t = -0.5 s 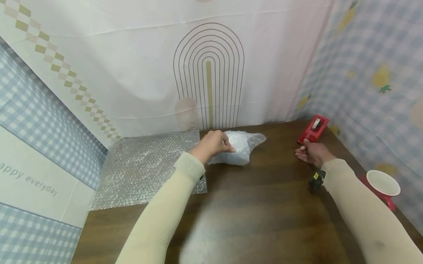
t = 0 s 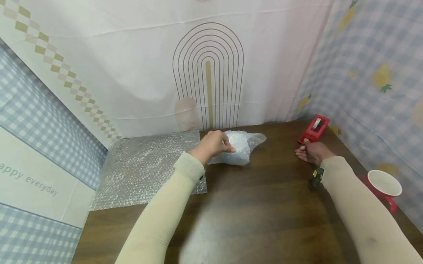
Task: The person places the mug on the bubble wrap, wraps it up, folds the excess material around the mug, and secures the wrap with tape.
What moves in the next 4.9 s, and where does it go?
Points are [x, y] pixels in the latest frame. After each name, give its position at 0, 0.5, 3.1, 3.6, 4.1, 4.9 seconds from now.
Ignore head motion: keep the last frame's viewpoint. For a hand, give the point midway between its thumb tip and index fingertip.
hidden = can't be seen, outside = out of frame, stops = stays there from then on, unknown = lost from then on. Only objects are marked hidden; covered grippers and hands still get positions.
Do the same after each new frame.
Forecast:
piece of clear tape: hidden hidden [301, 145] [301, 143] [260, 129] [229, 133]
right hand: [303, 144] [304, 144] [302, 145] [302, 144] [261, 130] [231, 136]

